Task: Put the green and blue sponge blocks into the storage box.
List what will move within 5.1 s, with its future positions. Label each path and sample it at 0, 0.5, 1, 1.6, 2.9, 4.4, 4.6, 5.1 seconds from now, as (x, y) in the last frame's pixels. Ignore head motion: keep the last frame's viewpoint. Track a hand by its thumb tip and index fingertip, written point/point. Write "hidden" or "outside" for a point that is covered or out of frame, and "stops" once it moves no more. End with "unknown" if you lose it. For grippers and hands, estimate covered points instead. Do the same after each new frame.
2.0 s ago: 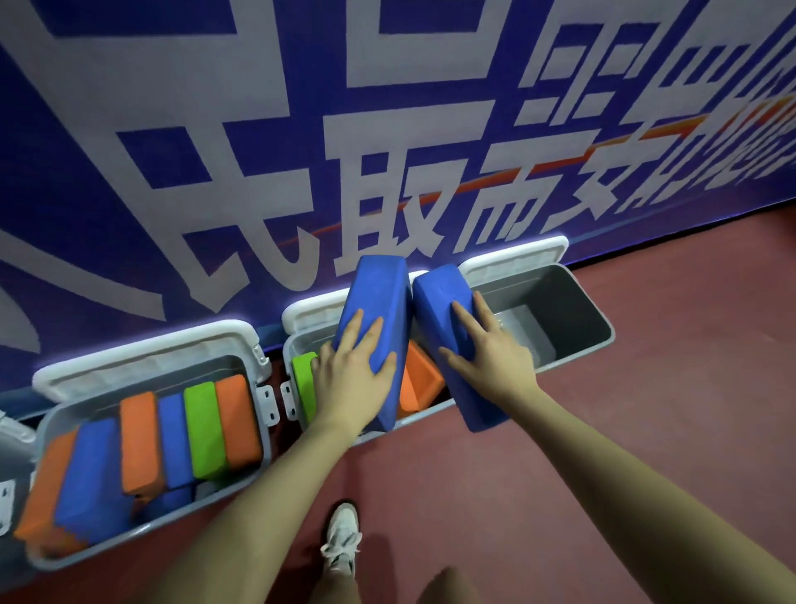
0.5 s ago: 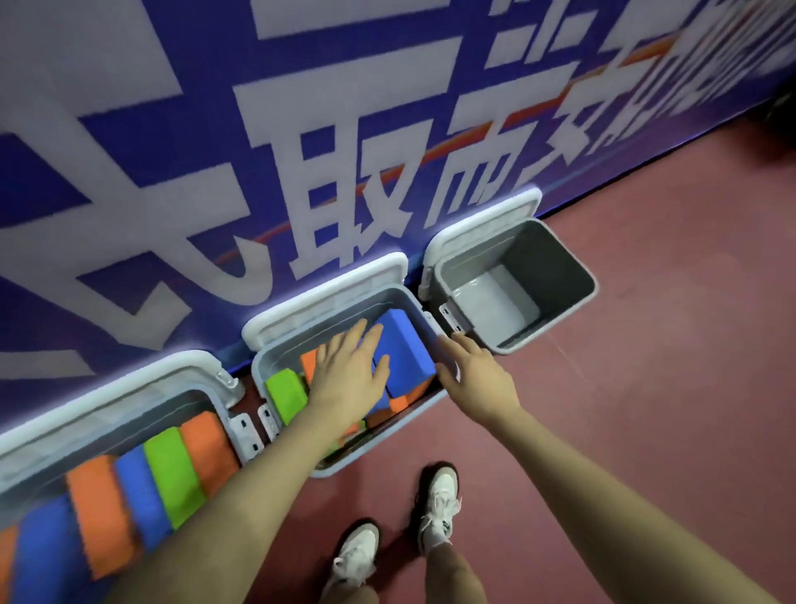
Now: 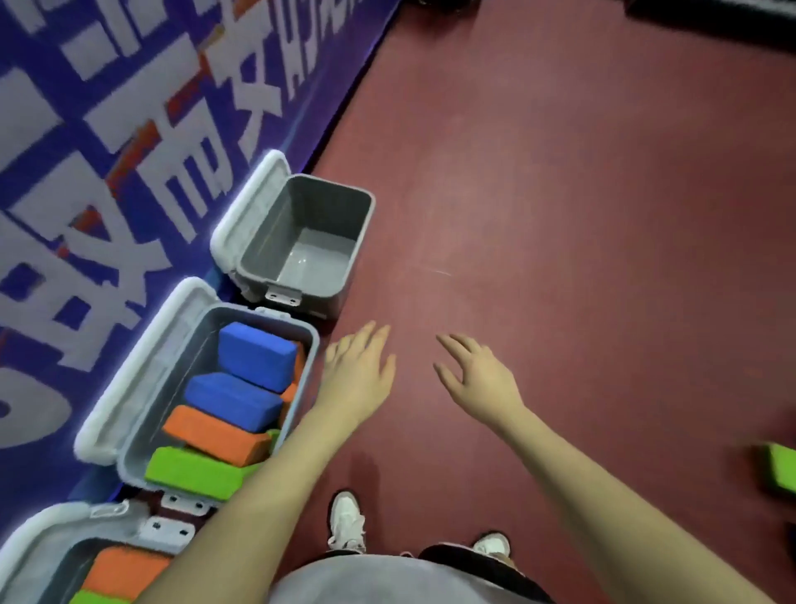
green sponge block: (781, 467) (781, 467) (781, 467) (781, 467) (781, 467) outside outside outside
left hand: (392, 352)/(385, 321) outside outside outside outside outside outside outside
right hand: (437, 359)/(437, 329) outside outside outside outside outside outside outside

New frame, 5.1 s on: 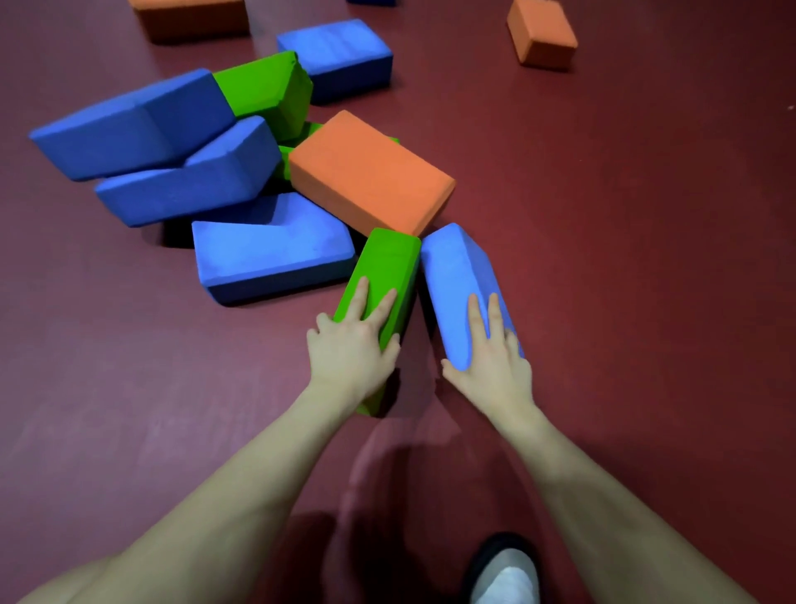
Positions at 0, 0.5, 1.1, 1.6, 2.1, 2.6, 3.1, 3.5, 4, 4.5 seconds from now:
green sponge block: (374, 309) (351, 230) hidden hidden hidden hidden hidden hidden hidden hidden
blue sponge block: (470, 305) (500, 200) hidden hidden hidden hidden hidden hidden hidden hidden
left hand: (396, 331)/(389, 285) (391, 253)/(353, 178) unknown
right hand: (443, 360)/(474, 295) (488, 303)/(518, 196) unknown

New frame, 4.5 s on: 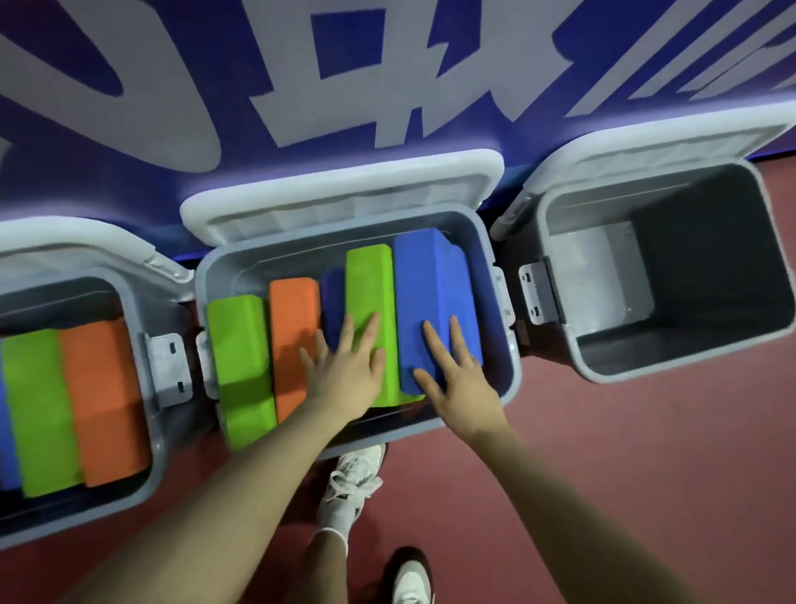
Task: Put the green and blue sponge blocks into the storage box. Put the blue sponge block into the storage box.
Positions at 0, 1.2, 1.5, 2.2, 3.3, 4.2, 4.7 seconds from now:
green sponge block: (372, 319) (373, 367) (373, 367) hidden hidden hidden hidden
blue sponge block: (425, 309) (443, 361) (443, 361) hidden hidden hidden hidden
right hand: (414, 367)/(429, 316) outside unknown

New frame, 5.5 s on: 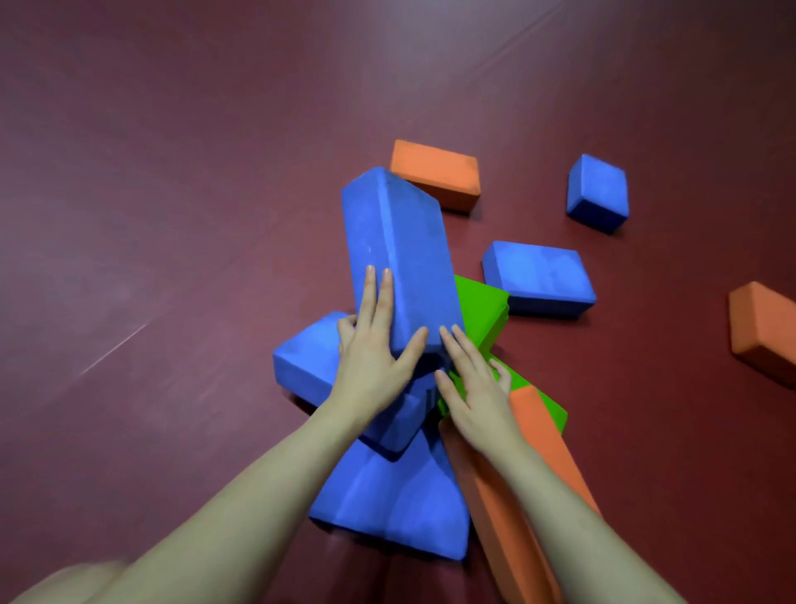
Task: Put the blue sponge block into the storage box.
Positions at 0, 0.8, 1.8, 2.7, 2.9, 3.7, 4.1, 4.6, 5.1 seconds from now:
blue sponge block: (398, 264) (224, 309) (220, 330) hidden hidden hidden hidden hidden hidden
blue sponge block: (348, 380) (365, 360) (352, 348) hidden hidden hidden hidden hidden hidden
left hand: (422, 332)/(385, 268) (239, 355)/(226, 321) (239, 350)/(224, 326) unknown
right hand: (439, 371)/(439, 330) (365, 401)/(371, 348) (364, 411)/(368, 363) unknown

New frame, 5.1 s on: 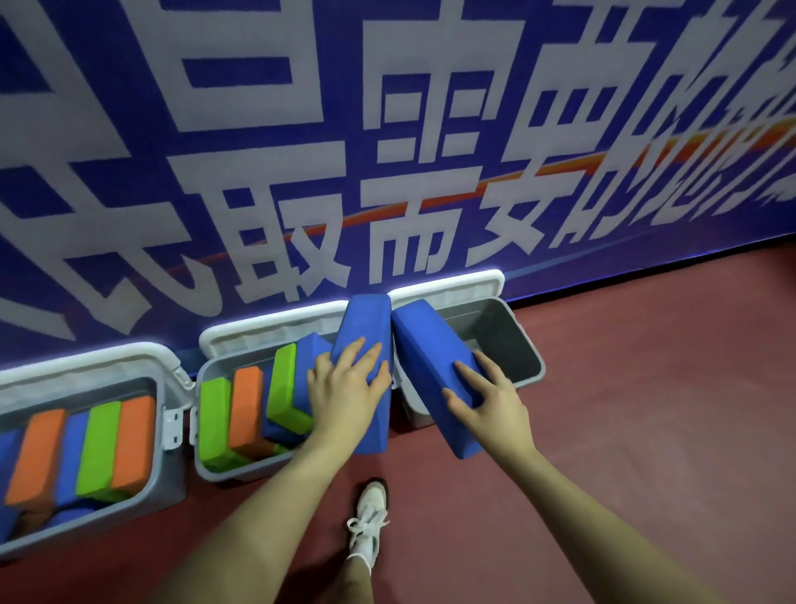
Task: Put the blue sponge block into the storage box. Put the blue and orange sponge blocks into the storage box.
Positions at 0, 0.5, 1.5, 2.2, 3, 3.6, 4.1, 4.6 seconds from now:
blue sponge block: (362, 367) (407, 325) (422, 363) (422, 363) hidden hidden hidden hidden
blue sponge block: (442, 374) (461, 337) (443, 355) (443, 355) hidden hidden hidden hidden
left hand: (380, 368)/(375, 359) (421, 291)/(413, 286) (427, 323)/(422, 316) (524, 364)/(526, 353) unknown
right hand: (444, 389)/(453, 361) (464, 310)/(470, 300) (460, 333)/(461, 324) (551, 413)/(566, 399) unknown

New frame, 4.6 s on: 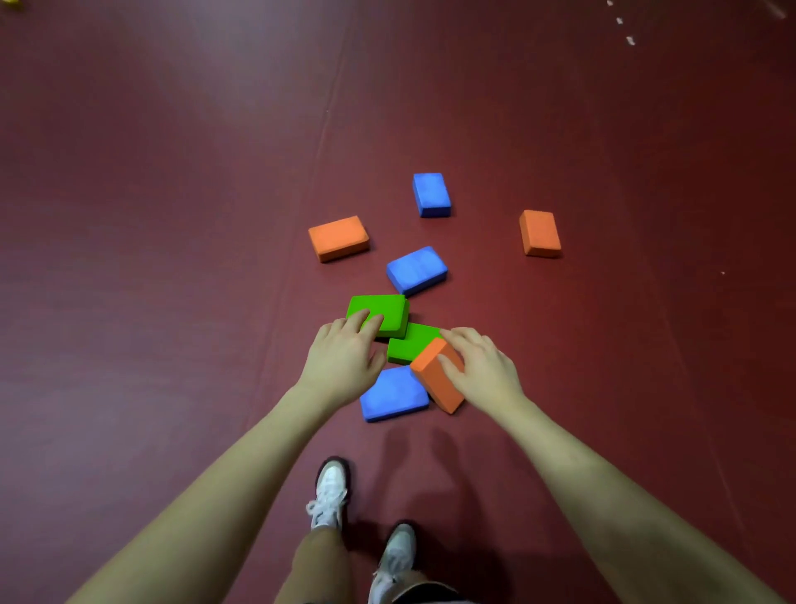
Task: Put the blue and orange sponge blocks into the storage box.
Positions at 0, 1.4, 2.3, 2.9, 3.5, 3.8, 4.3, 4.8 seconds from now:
blue sponge block: (394, 392) (394, 392) (386, 378) (394, 376) (426, 393) (426, 390) (438, 359) (529, 365)
orange sponge block: (439, 375) (439, 375) (445, 368) (452, 376) (471, 390) (471, 391) (476, 383) (575, 418)
left hand: (382, 345)/(374, 319) (390, 410)/(384, 393) (388, 388)/(384, 371) (399, 385)/(389, 373) (433, 404)/(425, 381) (432, 395)/(426, 375) (446, 366)/(439, 342) (552, 382)/(545, 338)
right hand: (441, 354)/(441, 324) (402, 407)/(407, 390) (411, 370)/(415, 356) (427, 380)/(432, 366) (449, 398)/(467, 388) (452, 396)/(467, 384) (461, 386)/(477, 372) (567, 425)/(601, 398)

